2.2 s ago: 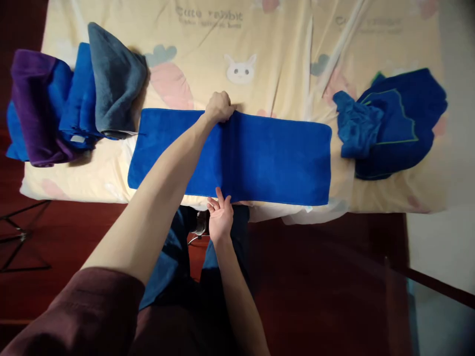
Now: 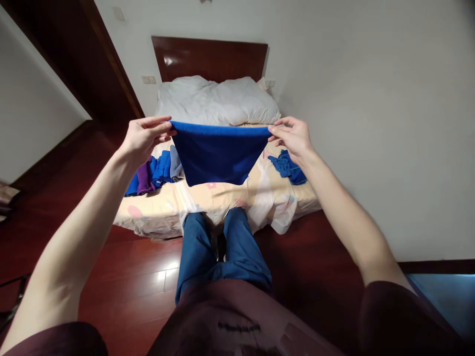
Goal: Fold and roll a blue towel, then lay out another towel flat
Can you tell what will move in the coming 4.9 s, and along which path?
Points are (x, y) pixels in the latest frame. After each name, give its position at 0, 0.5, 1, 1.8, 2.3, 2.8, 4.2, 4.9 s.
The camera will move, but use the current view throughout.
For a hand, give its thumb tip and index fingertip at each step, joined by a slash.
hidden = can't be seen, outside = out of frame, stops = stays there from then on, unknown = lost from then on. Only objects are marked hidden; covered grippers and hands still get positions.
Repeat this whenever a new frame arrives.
blue towel with white tag: (219, 151) (228, 186) (229, 141) (225, 182) (226, 184) (225, 186) (225, 192) (224, 186)
left hand: (176, 124)/(170, 120) (192, 159)/(188, 160) (197, 124)/(193, 123) (206, 200)/(202, 202) (206, 204)/(202, 207) (205, 206)/(201, 210) (206, 171)/(205, 169) (219, 168)/(218, 163)
right hand: (263, 126)/(273, 126) (266, 160)/(273, 159) (263, 126)/(267, 128) (245, 198)/(249, 200) (248, 203)/(253, 204) unknown

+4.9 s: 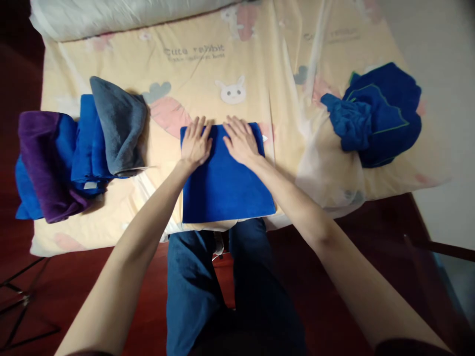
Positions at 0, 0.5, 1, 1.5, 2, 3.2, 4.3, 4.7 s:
left hand: (212, 139)/(210, 124) (204, 140)/(191, 127) (214, 170)/(208, 153) (220, 185)/(216, 166) (207, 212)/(204, 191) (186, 219)/(192, 208) (184, 210)/(184, 211) (185, 211)/(183, 209)
right hand: (228, 138)/(225, 124) (245, 137)/(253, 124) (226, 168)/(229, 151) (231, 181)/(231, 163) (249, 201)/(248, 181) (265, 205)/(262, 199) (268, 200)/(269, 202) (268, 199)/(271, 197)

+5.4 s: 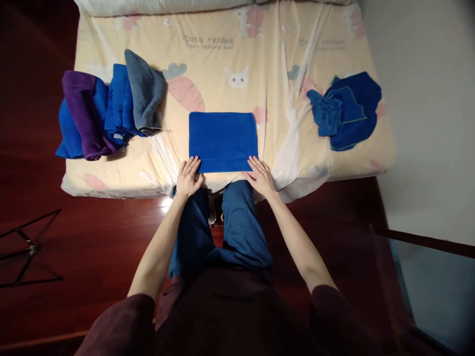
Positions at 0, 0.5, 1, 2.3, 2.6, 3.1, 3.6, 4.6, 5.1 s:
blue towel with white tag: (223, 142) (223, 142) (223, 141) (224, 146) (224, 146) (224, 145) (224, 145) (224, 154) (224, 154)
left hand: (203, 175)/(203, 160) (203, 174)/(201, 159) (193, 168)/(197, 159) (192, 160)/(190, 163) (193, 162)/(188, 158) (204, 173)/(205, 157) (197, 162)/(198, 153) (192, 157)/(188, 156) (191, 158)/(188, 157)
right hand: (246, 173)/(245, 159) (254, 170)/(247, 158) (258, 166)/(250, 156) (259, 159)/(260, 166) (259, 159)/(261, 161) (251, 170)/(248, 155) (258, 164)/(253, 152) (257, 156)/(261, 157) (257, 156)/(261, 159)

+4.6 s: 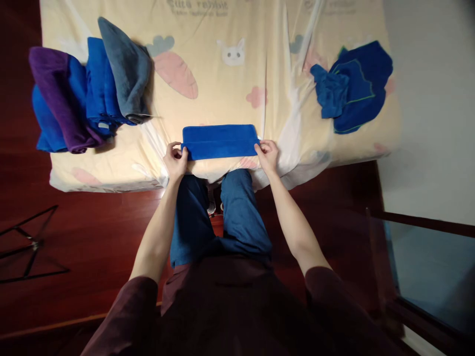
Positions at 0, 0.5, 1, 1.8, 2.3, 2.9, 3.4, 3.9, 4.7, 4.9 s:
left hand: (186, 146)/(182, 145) (186, 147)/(182, 146) (191, 153)/(190, 144) (193, 154)/(189, 141) (186, 149)/(182, 145) (184, 145)/(181, 143) (186, 147)/(180, 139) (212, 157)/(205, 137) (203, 149)/(203, 145) (202, 154)/(203, 147)
right hand: (255, 142)/(260, 144) (255, 143)/(260, 145) (260, 144)/(261, 140) (256, 151)/(250, 139) (256, 144)/(257, 145) (257, 141)/(259, 142) (255, 144)/(258, 137) (241, 154)/(241, 137) (254, 143)/(258, 149) (252, 141)/(261, 141)

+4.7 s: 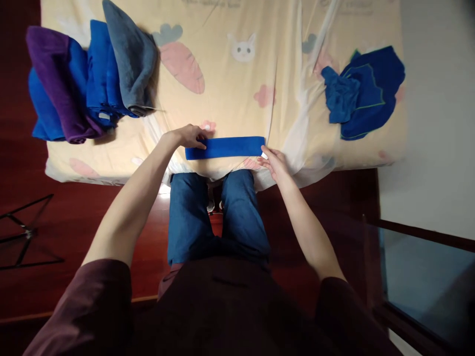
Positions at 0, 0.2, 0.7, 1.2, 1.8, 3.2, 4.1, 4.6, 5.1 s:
blue towel with white tag: (226, 147) (226, 146) (222, 127) (160, 66) (153, 76) (144, 70) stops
blue towel with green trim: (375, 87) (375, 87) (375, 87) (375, 87) (375, 87) (375, 87) (375, 87) (374, 92) (424, 69)
left hand: (206, 147)/(206, 142) (205, 152)/(206, 144) (202, 152)/(200, 141) (164, 112)/(159, 101) (160, 114)/(150, 103) (197, 219)/(199, 217) (200, 218)/(201, 216) (199, 226)/(203, 227) (203, 226)/(205, 227)
right hand: (259, 144)/(262, 150) (257, 141)/(266, 142) (239, 110)/(249, 92) (101, 4)/outside (108, 49)/outside (236, 206)/(235, 193) (351, 135)/(355, 131) (342, 139)/(351, 135) outside

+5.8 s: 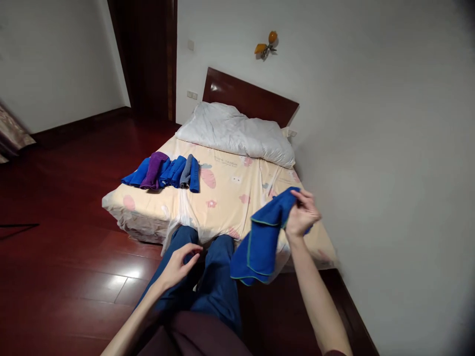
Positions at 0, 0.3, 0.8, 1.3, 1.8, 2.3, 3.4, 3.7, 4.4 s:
blue towel with green trim: (263, 235) (204, 261) (178, 270) (161, 272) (180, 250) (239, 209) (262, 186) (252, 197) (236, 217)
left hand: (198, 254)/(202, 252) (198, 255)/(198, 237) (151, 270)/(166, 267) (54, 272)/(68, 257) (106, 208)/(102, 209) (162, 158)/(155, 159) (206, 144)/(208, 144) (192, 189)/(195, 188) (196, 195)/(200, 191)
right hand: (290, 196)/(287, 192) (198, 234)/(192, 231) (194, 247)/(187, 249) (246, 241)/(239, 239) (267, 232)/(266, 231) (320, 215)/(316, 212) (345, 201)/(341, 193) (310, 232)/(307, 225) (278, 256)/(275, 249)

